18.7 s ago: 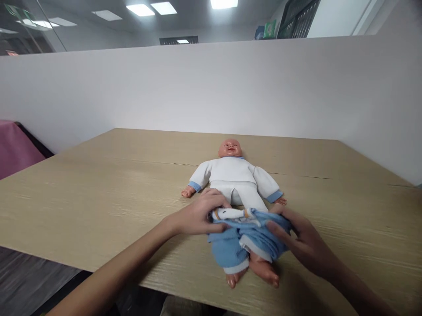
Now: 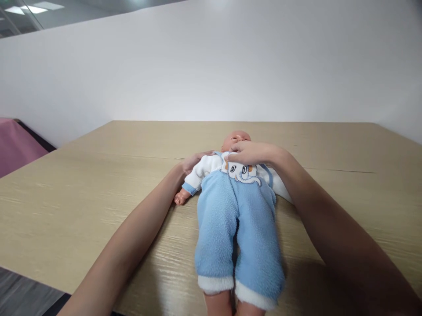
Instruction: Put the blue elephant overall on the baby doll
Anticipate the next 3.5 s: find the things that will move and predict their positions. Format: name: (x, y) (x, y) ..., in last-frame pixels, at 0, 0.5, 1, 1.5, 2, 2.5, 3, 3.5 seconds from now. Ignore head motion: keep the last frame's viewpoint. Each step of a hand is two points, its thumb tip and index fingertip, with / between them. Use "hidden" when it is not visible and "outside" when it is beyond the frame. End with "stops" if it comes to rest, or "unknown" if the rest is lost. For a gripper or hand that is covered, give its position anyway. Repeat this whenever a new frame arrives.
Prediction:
right hand: (227, 159)/(230, 161) (226, 159)/(232, 161) (228, 160)/(233, 163) (229, 160)/(230, 161) (229, 161)/(234, 166) (241, 154)/(241, 153) (293, 177)/(292, 168) (302, 207)/(301, 191)

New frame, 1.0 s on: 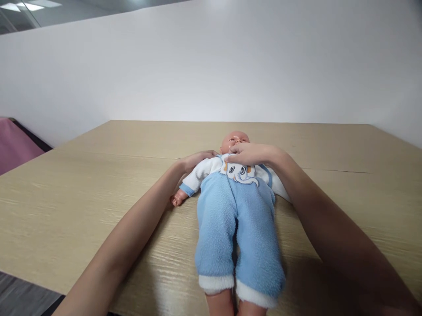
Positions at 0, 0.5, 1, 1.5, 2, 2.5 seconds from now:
right hand: (228, 160)/(232, 163) (228, 160)/(230, 161) (229, 161)/(234, 166) (240, 154)/(241, 153) (292, 177)/(291, 168) (301, 207)/(300, 191)

